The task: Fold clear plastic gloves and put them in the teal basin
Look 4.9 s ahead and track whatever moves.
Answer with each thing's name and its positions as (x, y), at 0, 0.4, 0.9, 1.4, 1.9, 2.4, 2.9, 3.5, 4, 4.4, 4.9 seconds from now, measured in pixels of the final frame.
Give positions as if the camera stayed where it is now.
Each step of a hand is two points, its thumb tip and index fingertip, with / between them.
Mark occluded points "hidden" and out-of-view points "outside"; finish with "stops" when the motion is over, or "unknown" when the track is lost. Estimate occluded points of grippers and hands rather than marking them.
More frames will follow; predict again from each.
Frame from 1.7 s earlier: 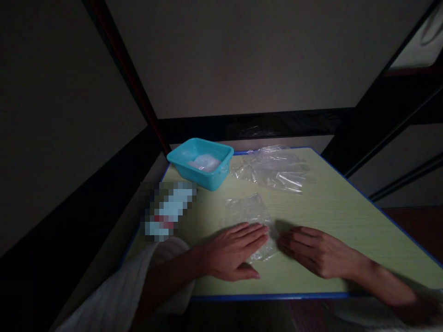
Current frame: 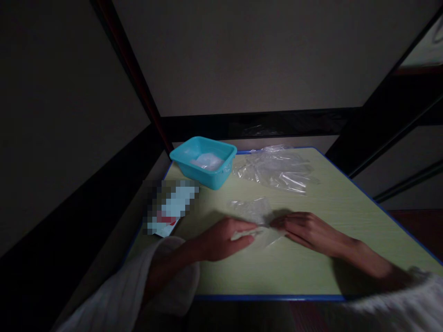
clear plastic glove: (256, 224) (255, 227) (255, 224) (250, 211) stops
left hand: (254, 241)/(261, 233) (234, 215)/(239, 222) (235, 215)/(236, 223) (232, 207)/(230, 213) (227, 209)/(225, 201) (227, 212)/(227, 201) (228, 213)/(228, 201) (227, 213)/(228, 202) (226, 212)/(227, 203) (251, 229)/(253, 209) (259, 234)/(248, 207)
right hand: (282, 232)/(273, 230) (283, 231)/(272, 229) (278, 225)/(275, 231) (266, 213)/(276, 214) (269, 208)/(270, 198) (273, 205)/(272, 197) (270, 201)/(269, 192) (264, 207)/(259, 197) (254, 228)/(250, 198) (250, 229)/(246, 199) (248, 230)/(242, 201)

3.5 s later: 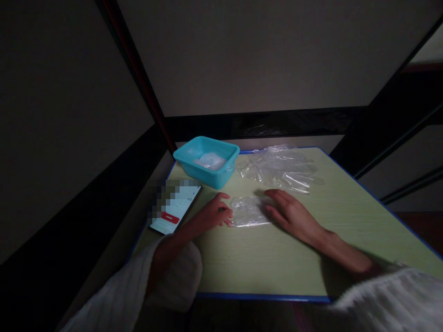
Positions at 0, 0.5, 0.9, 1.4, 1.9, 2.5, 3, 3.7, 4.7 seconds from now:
clear plastic glove: (252, 211) (250, 211) (254, 212) (252, 212) (249, 214) (249, 210) (259, 203) (258, 210) (258, 212)
left hand: (230, 212)/(230, 201) (228, 211)/(230, 202) (254, 228)/(255, 208) (261, 233)/(251, 206) (254, 232)/(242, 205) (251, 229)/(242, 201) (250, 230)/(257, 211) (242, 221)/(254, 218) (251, 227)/(257, 219)
right hand: (267, 206)/(262, 196) (256, 227)/(252, 198) (253, 228)/(248, 198) (250, 229)/(244, 200) (250, 228)/(245, 201) (251, 224)/(251, 197) (273, 195)/(268, 184) (271, 223)/(274, 229) (274, 226)/(268, 230)

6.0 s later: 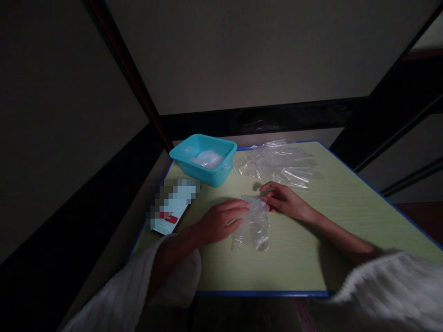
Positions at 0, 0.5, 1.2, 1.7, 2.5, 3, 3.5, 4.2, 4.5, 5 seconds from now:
left hand: (242, 220)/(250, 213) (256, 253)/(264, 221) (239, 213)/(241, 192) (238, 215)/(243, 198) (238, 214)/(244, 219) (239, 215)/(246, 220) (239, 221)/(246, 222) (244, 223)/(248, 212) (244, 226)/(249, 214) (248, 219)/(246, 206)
right hand: (260, 200)/(261, 194) (260, 202)/(260, 192) (257, 206)/(257, 187) (257, 212)/(256, 194) (263, 216)/(261, 223) (262, 219)/(249, 211) (259, 257)/(245, 214) (262, 213)/(263, 215) (260, 215)/(262, 214) (260, 209)/(265, 210)

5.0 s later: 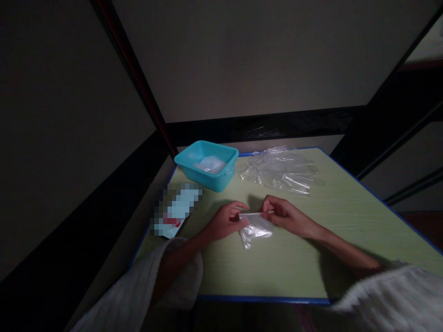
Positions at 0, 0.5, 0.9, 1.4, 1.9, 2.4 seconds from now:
clear plastic glove: (256, 228) (256, 215) (257, 213) (252, 212) (253, 210) (256, 206)
left hand: (249, 224)/(248, 212) (246, 218)/(241, 196) (244, 213)/(241, 190) (241, 210)/(243, 199) (242, 211)/(241, 197) (202, 171)/(198, 175)
right hand: (261, 214)/(266, 215) (262, 209)/(271, 200) (262, 208)/(266, 195) (259, 212)/(253, 210) (258, 215)/(254, 201) (261, 211)/(257, 196)

